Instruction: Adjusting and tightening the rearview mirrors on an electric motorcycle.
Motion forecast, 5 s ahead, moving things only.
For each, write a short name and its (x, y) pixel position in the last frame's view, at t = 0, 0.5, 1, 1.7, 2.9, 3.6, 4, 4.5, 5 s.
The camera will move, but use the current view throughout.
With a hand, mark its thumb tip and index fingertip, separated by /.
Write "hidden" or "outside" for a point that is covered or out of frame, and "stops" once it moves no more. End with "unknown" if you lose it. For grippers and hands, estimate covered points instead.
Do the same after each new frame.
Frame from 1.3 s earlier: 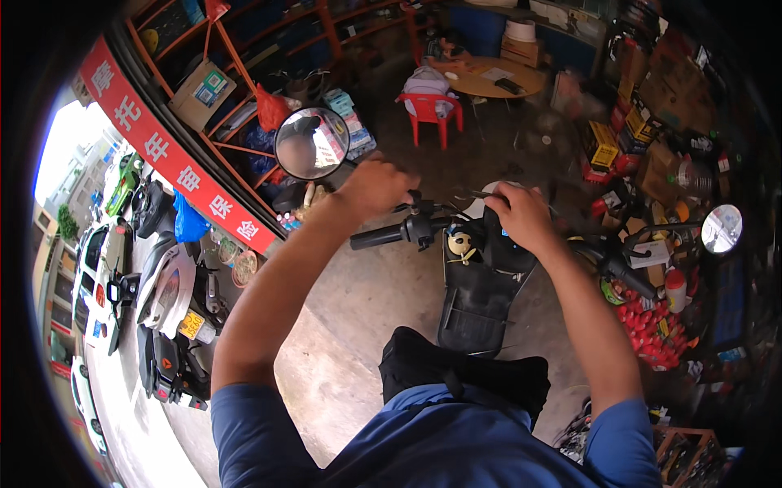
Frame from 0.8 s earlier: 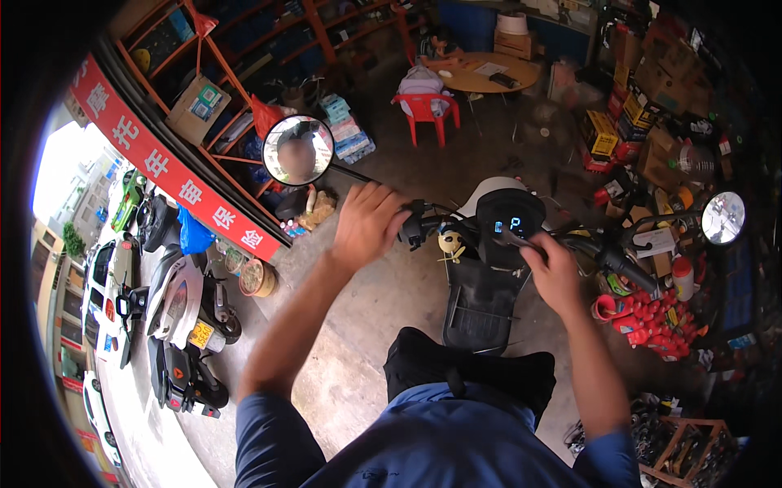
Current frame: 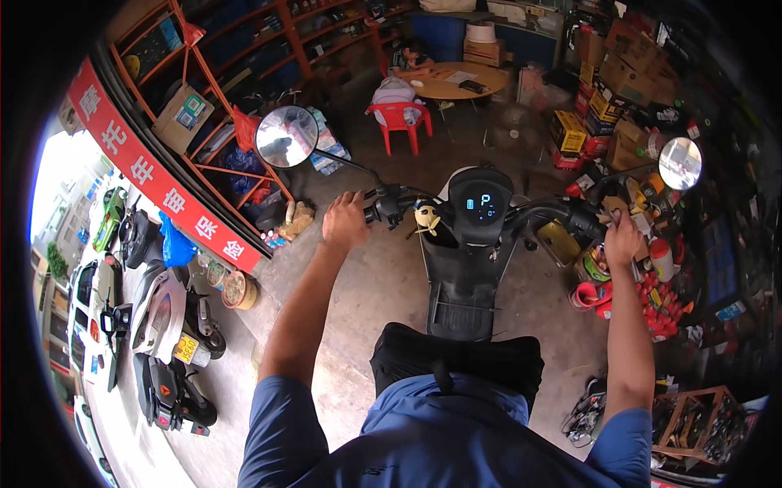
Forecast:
small metal wrench: (607, 217) (606, 213) (606, 216) (447, 179) (408, 187) (414, 188) stops
left hand: (368, 223)/(363, 192) (366, 223)/(359, 201) (366, 222)/(360, 200) (366, 221)/(362, 195) (367, 225)/(366, 195) (408, 222)/(408, 215) (398, 211)/(410, 202) (399, 222)/(409, 204) (399, 223)/(409, 205)
right hand: (617, 215)/(619, 216) (614, 214)/(616, 214) (615, 217)/(617, 217) (445, 189)/(449, 188) (414, 196)/(418, 191) (421, 196)/(427, 194) (424, 201)/(430, 202) stops

